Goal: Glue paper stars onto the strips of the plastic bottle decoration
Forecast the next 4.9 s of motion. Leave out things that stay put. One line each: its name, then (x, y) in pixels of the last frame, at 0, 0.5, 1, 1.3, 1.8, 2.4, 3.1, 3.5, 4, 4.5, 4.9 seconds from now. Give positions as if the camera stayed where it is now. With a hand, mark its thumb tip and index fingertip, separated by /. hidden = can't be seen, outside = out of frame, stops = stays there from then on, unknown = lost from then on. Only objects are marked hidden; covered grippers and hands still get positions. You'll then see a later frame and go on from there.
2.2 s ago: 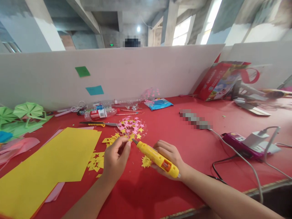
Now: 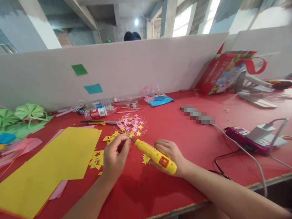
yellow hot glue gun: (156, 156) (156, 155) (157, 135) (153, 137) stops
yellow paper star: (129, 137) (131, 137) (136, 141) (143, 151) (139, 157) (145, 124) (148, 135) (148, 135) (147, 132) (146, 136) (145, 138)
left hand: (128, 141)/(129, 142) (128, 142)/(131, 141) (133, 142)/(134, 148) (141, 151)/(140, 157) (136, 158)/(135, 160) (137, 151)/(139, 153) (139, 141)/(143, 131) (143, 134)/(144, 131) (142, 134)/(144, 131) (141, 135)/(145, 133) (139, 137)/(144, 134)
right hand: (149, 160)/(161, 161) (151, 157)/(161, 159) (165, 141)/(160, 134) (155, 142)/(149, 141) (141, 156)/(139, 159) (146, 123)/(148, 126) (150, 134)/(151, 136) (150, 133)/(150, 136) (151, 131)/(149, 134) (151, 136)/(147, 137) (150, 138)/(148, 140)

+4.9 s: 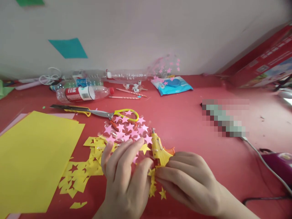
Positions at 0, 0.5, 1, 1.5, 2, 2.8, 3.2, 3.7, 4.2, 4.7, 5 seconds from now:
yellow paper star: (152, 173) (154, 169) (155, 167) (155, 166) (155, 166) (155, 165) (152, 163) hidden hidden hidden hidden
left hand: (141, 164)/(151, 162) (141, 167)/(151, 165) (140, 164)/(151, 165) (140, 164)/(150, 164) (138, 165)/(151, 164) (143, 166)/(152, 163) (141, 166)/(149, 162) (142, 161)/(147, 165) (138, 161)/(145, 159) (139, 165)/(149, 164) (142, 164)/(148, 164)
right hand: (162, 177)/(157, 181) (163, 174)/(156, 174) (163, 179)/(155, 173) (161, 176)/(156, 173) (158, 169)/(154, 170) (158, 167)/(156, 170) (158, 166)/(155, 166) (159, 165)/(156, 169) (159, 168)/(150, 160) (153, 169)/(150, 168) (154, 168)/(151, 167)

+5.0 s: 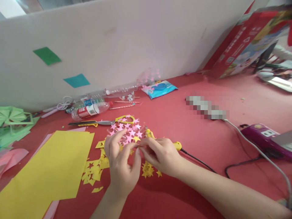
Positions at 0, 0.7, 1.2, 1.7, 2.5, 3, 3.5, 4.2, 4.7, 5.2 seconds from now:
plastic bottle decoration with stars: (127, 131) (127, 131) (127, 132) (128, 133) (128, 134) (128, 137) (127, 140) (126, 136) (127, 133) (124, 133)
left hand: (135, 148)/(138, 146) (135, 148)/(138, 147) (133, 148)/(138, 143) (134, 152)/(137, 148) (130, 153)/(129, 153) (120, 152)/(130, 156) (110, 147)/(119, 145) (91, 137)/(95, 135) (98, 141)/(103, 137) (102, 138)/(107, 129)
right hand: (143, 148)/(141, 149) (143, 147)/(142, 148) (144, 148)/(142, 150) (145, 153)/(143, 155) (145, 151)/(142, 150) (142, 152)/(138, 151) (142, 157)/(139, 153) (146, 138)/(141, 132) (147, 133)/(146, 125) (139, 140)/(136, 127)

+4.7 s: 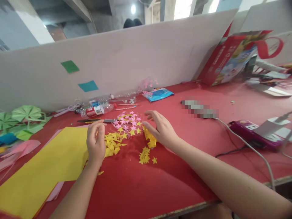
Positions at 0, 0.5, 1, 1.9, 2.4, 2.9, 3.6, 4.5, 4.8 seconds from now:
yellow hot glue gun: (151, 139) (151, 139) (151, 139) (151, 139) (151, 139) (150, 136) (145, 118) (143, 138) (143, 138)
yellow paper star: hidden hidden hidden (136, 152) (135, 151) (113, 135) (114, 135) (112, 133) (112, 134)
left hand: (104, 126)/(107, 126) (106, 126)/(111, 121) (102, 126)/(102, 125) (134, 153)/(135, 160) (132, 152)/(130, 163) (110, 139)/(112, 144) (111, 138)/(113, 144) stops
right hand: (144, 122)/(143, 117) (136, 129)/(135, 120) (141, 149)/(143, 149) (141, 153)/(143, 155) (139, 150)/(141, 154) (160, 138)/(157, 136) (142, 136)/(138, 128) (137, 149)/(141, 149) (137, 147)/(141, 151)

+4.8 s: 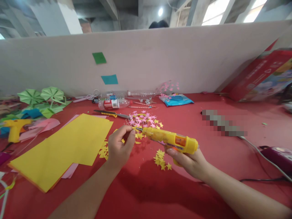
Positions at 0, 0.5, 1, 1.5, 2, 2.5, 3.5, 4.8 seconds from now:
yellow hot glue gun: (170, 140) (170, 139) (169, 139) (168, 141) (180, 113) (165, 130) (163, 126) (163, 126)
yellow paper star: (135, 128) (135, 128) (135, 128) (135, 128) (145, 135) (159, 147) (160, 143) (153, 148)
left hand: (133, 131)/(134, 137) (133, 131)/(134, 137) (133, 131)/(134, 137) (133, 131)/(134, 138) (141, 137)/(142, 146) (156, 147)/(156, 157) (123, 123)/(125, 125) (142, 140)/(145, 133)
right hand: (166, 148)/(165, 153) (165, 148)/(168, 156) (164, 148)/(167, 155) (163, 150)/(168, 153) (179, 125)/(179, 123) (173, 133)/(170, 128) (160, 143)/(163, 148) (156, 145)/(155, 150)

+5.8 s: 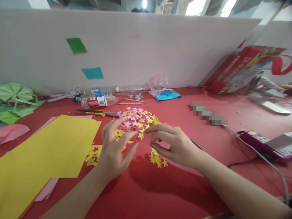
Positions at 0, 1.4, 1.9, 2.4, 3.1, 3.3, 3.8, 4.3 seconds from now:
yellow paper star: (151, 145) (139, 144) (141, 143) (140, 143) (139, 141) (136, 137) hidden hidden
left hand: (134, 140)/(137, 133) (134, 144)/(139, 140) (134, 144)/(139, 140) (134, 144)/(139, 141) (134, 142)/(139, 138) (132, 141)/(136, 134) (131, 139)/(132, 128) (116, 129)/(116, 117)
right hand: (154, 142)/(153, 147) (146, 143)/(142, 148) (146, 143)/(143, 146) (145, 142)/(143, 145) (145, 143)/(142, 143) (147, 142)/(143, 140) (149, 140)/(144, 139) (155, 127)/(150, 125)

